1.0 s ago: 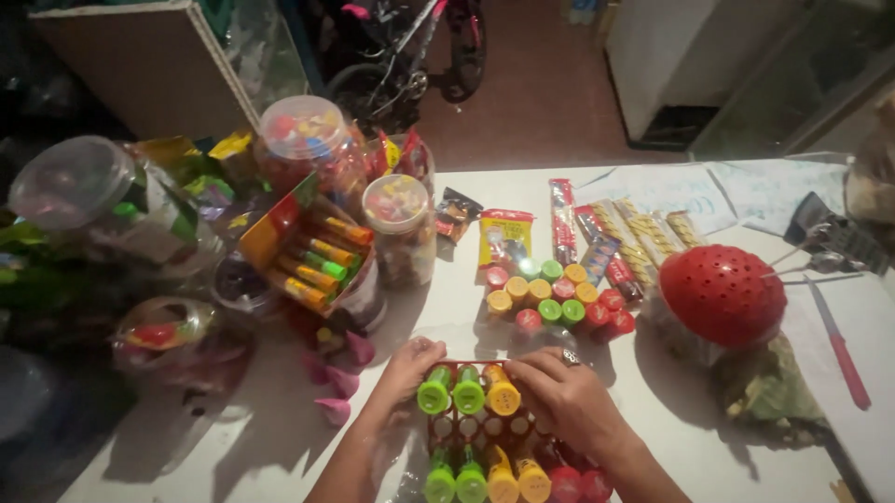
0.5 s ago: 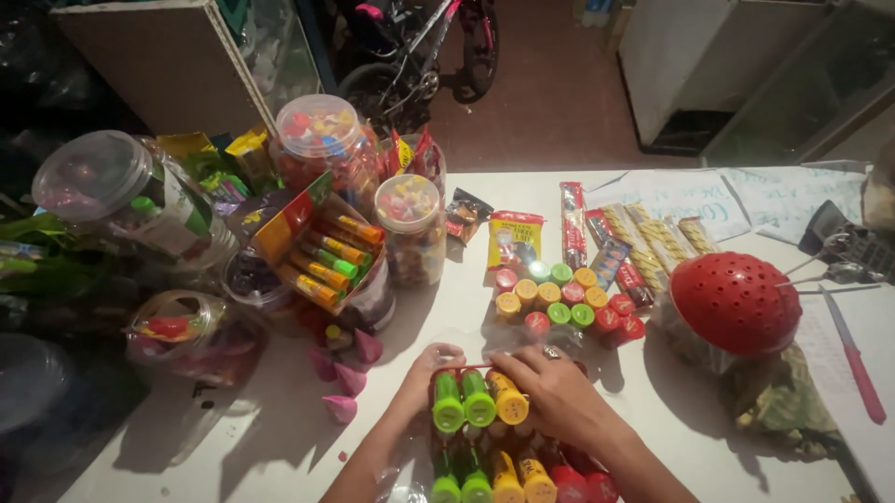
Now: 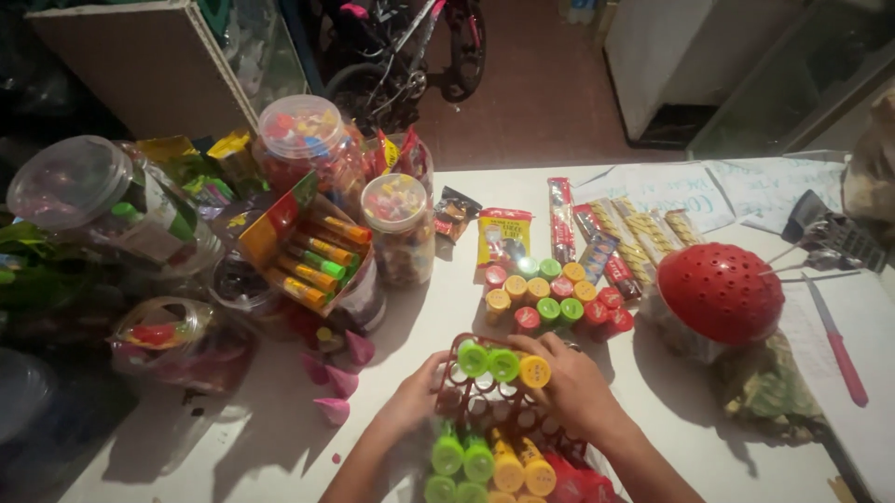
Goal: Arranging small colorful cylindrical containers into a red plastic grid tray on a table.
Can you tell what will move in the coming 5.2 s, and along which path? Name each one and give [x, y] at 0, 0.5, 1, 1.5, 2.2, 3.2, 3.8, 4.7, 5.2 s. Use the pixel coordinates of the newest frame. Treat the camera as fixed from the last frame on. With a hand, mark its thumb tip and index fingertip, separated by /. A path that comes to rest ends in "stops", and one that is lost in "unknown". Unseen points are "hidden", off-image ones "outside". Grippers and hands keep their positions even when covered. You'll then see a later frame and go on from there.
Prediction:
red plastic grid tray with colorful tubes: [510, 422] [533, 410] [530, 396] [536, 400] [527, 421] [532, 441] [532, 446] [533, 423] [531, 416]
clear plastic bag: [415, 458] [446, 404] [445, 385] [448, 388] [437, 395] [444, 414] [442, 416] [430, 435] [357, 461]
left hand: [461, 398]/[462, 359] [425, 397]/[461, 379] [423, 379]/[452, 360] [437, 374]/[476, 360] [432, 362]/[425, 368] [454, 358]/[462, 344] [463, 358]/[469, 355] [361, 340]/[371, 350] [241, 409]/[251, 416]
right hand: [523, 383]/[508, 338] [547, 363]/[548, 345] [542, 356]/[543, 379] [547, 363]/[549, 388] [553, 389]/[551, 382] [547, 422]/[568, 401] [533, 414]/[532, 386] [557, 403]/[571, 382] [560, 403]/[576, 381]

